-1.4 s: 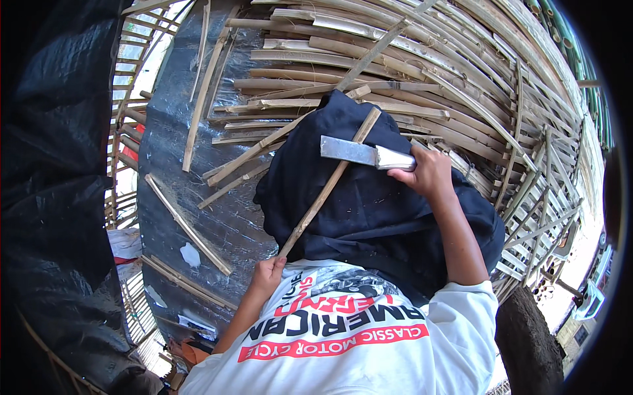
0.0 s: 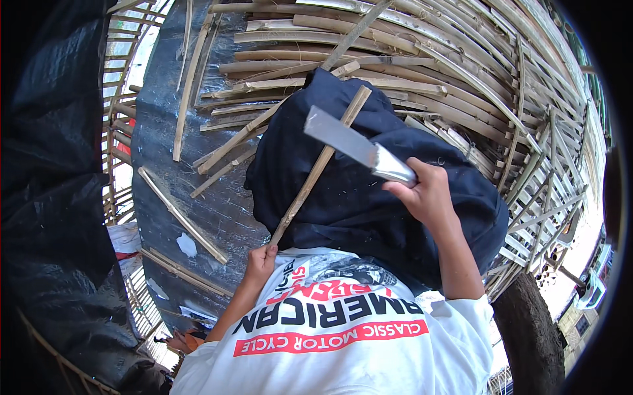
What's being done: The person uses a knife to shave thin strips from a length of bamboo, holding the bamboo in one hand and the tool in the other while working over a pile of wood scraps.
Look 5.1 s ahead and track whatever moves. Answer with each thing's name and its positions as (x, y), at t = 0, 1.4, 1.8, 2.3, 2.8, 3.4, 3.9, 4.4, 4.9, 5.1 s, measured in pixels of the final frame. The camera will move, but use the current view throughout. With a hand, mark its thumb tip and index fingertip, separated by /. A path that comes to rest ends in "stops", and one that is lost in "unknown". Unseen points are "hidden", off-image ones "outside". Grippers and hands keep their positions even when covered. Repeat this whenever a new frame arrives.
broad steel knife with metal handle: (368, 155) (354, 122) (346, 130) (352, 114) (340, 120) (362, 89) (410, 51) (344, 136) (334, 137) (334, 129)
short split bamboo strip: (318, 168) (315, 155) (316, 156) (314, 154) stops
left hand: (276, 245)/(272, 256) (278, 239)/(274, 253) (277, 240)/(275, 250) (276, 239)/(276, 249) (276, 238)/(276, 248) (274, 235)/(275, 248) (276, 237)/(276, 250) (277, 237)/(276, 246) stops
right hand: (384, 184)/(413, 178) (367, 154)/(401, 147) (363, 157)/(395, 145) (363, 150)/(395, 139) (367, 139)/(400, 127) (376, 120)/(403, 108) (408, 83)/(428, 97) (365, 155)/(398, 145) (359, 146)/(391, 136) (359, 143)/(393, 132)

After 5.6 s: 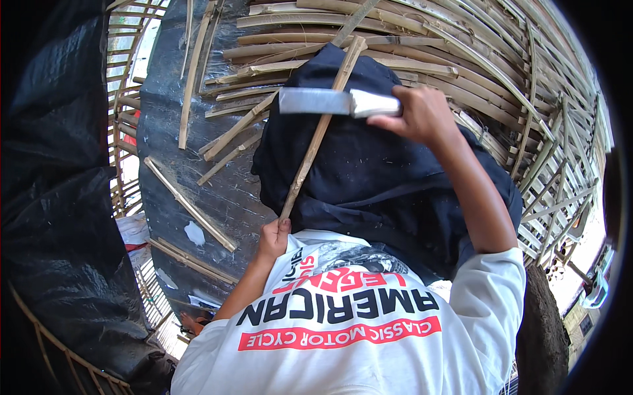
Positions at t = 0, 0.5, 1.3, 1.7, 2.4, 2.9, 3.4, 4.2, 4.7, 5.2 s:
broad steel knife with metal handle: (346, 103) (371, 60) (424, 66) (386, 124) (356, 94) (347, 103) (411, 65) (338, 135) (413, 86) (348, 118)
short split bamboo strip: (320, 130) (320, 128) (322, 131) (317, 128) (316, 123) (318, 119) (332, 125) (338, 118) (345, 122) (338, 115)
left hand: (287, 218)/(287, 228) (288, 218)/(286, 229) (286, 219)/(284, 231) (280, 214)/(282, 231) (283, 207)/(279, 223) (291, 206)/(285, 220) (293, 206)/(287, 218) (299, 205)/(293, 218) stops
right hand: (371, 121)/(403, 108) (376, 101)/(410, 96) (425, 96)/(431, 115) (402, 150)/(421, 140) (382, 123)/(411, 121) (370, 129)/(402, 126) (429, 89)/(449, 102) (363, 151)/(398, 133) (426, 114)/(451, 113) (371, 131)/(403, 103)

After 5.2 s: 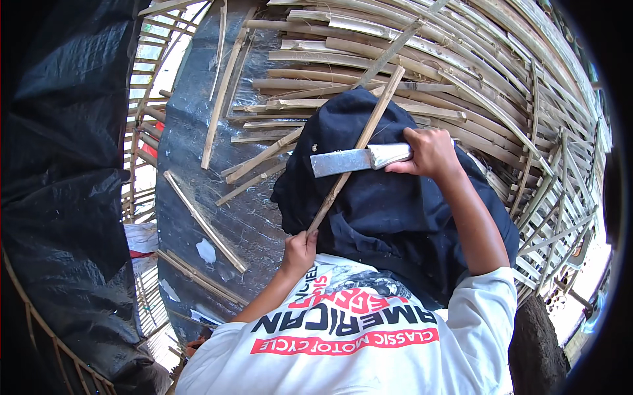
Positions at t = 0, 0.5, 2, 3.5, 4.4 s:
broad steel knife with metal handle: (367, 158) (460, 133) (363, 154) (426, 114) (387, 124)
short split bamboo strip: (357, 153) (356, 155) (346, 160) (353, 152) (353, 151)
right hand: (387, 171)/(416, 146) (471, 159)/(489, 163) (390, 156)/(420, 142) (451, 141)/(476, 141) (405, 136)/(436, 123)

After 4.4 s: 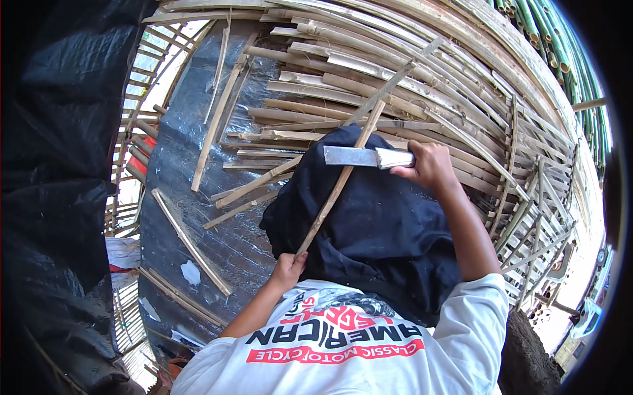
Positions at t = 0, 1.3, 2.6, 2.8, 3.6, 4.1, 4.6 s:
broad steel knife with metal handle: (374, 158) (473, 188) (469, 193) (471, 189) (474, 185) (487, 186) (490, 187)
short split bamboo strip: (341, 183) (492, 284) (344, 200) (343, 195) (356, 188) (455, 96) (472, 98)
left hand: (306, 252)/(298, 273) (456, 355)/(480, 319) (298, 262)/(279, 257) (291, 260)/(275, 261) (289, 246)/(276, 249) (454, 162)/(438, 167) (494, 156)/(487, 167)
right hand: (391, 170)/(419, 158) (472, 211)/(471, 217) (464, 215)/(471, 221) (465, 216)/(473, 219) (466, 216)/(466, 216) (476, 212)/(473, 213) (479, 212)/(475, 216)

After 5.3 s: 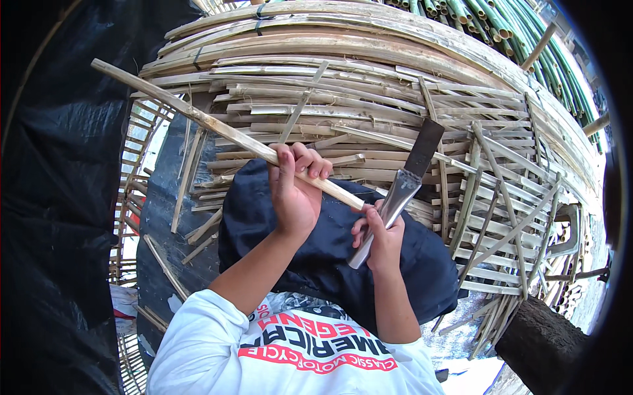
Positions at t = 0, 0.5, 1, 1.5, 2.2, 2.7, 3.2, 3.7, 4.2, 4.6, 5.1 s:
broad steel knife with metal handle: (408, 180) (428, 182) (407, 154) (321, 197) (403, 148) (275, 232) (306, 194) (287, 219) (285, 222) (360, 144) (345, 137)
short split bamboo strip: (242, 140) (247, 189) (293, 223) (291, 211) (295, 212) (280, 253) (276, 247) (276, 245) (279, 246) stops
left hand: (284, 148)/(294, 162) (300, 218)/(306, 199) (228, 247)/(214, 241) (240, 260)/(232, 270) (245, 262)/(238, 271) (242, 310)/(240, 317) (244, 305)/(242, 315) stops
right hand: (368, 208)/(373, 208) (375, 210)/(389, 203) (377, 189)/(389, 186) (335, 217)/(350, 207) (405, 167)/(420, 180) (288, 242)/(315, 232) (310, 210)/(342, 203) (295, 228)/(328, 218) (291, 235)/(324, 225) (356, 157)/(375, 171) (347, 149)/(371, 160)

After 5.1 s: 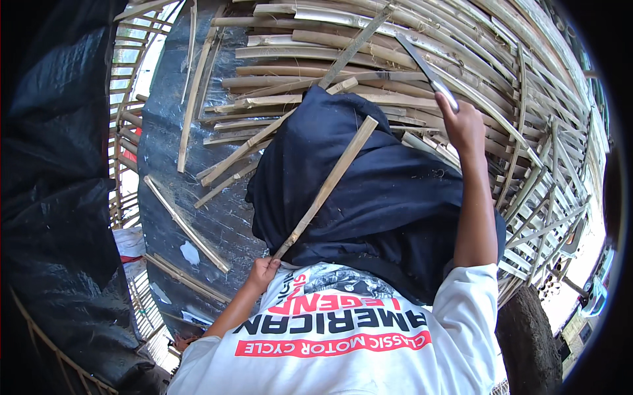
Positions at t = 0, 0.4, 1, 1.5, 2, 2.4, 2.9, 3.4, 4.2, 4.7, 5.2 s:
broad steel knife with metal handle: (431, 78) (341, 186) (528, 118) (338, 180) (389, 131) (410, 117) (481, 125) (465, 145) (506, 186) (512, 184) (522, 167)
short split bamboo strip: (325, 192) (319, 188) (317, 184) (316, 175) (319, 177) (326, 176) (326, 170) (426, 59) (388, 117) (378, 189) (345, 139)
left hand: (278, 260)/(273, 269) (276, 258)/(272, 264) (276, 256)/(274, 258) (275, 251)/(269, 256) (277, 250)/(270, 256) (282, 247)/(276, 253) (285, 250)/(279, 257) (429, 168)/(439, 178) (434, 165)/(441, 145) (313, 193)/(305, 125) (283, 205)/(271, 214)
right hand: (436, 97)/(454, 114) (358, 207)/(395, 197) (528, 142)/(521, 163) (357, 202)/(391, 193) (398, 159)/(433, 159) (418, 147)/(447, 153) (484, 146)/(482, 163) (462, 175)/(459, 184) (458, 219)/(475, 212) (463, 221)/(478, 214) (493, 173)/(493, 183)

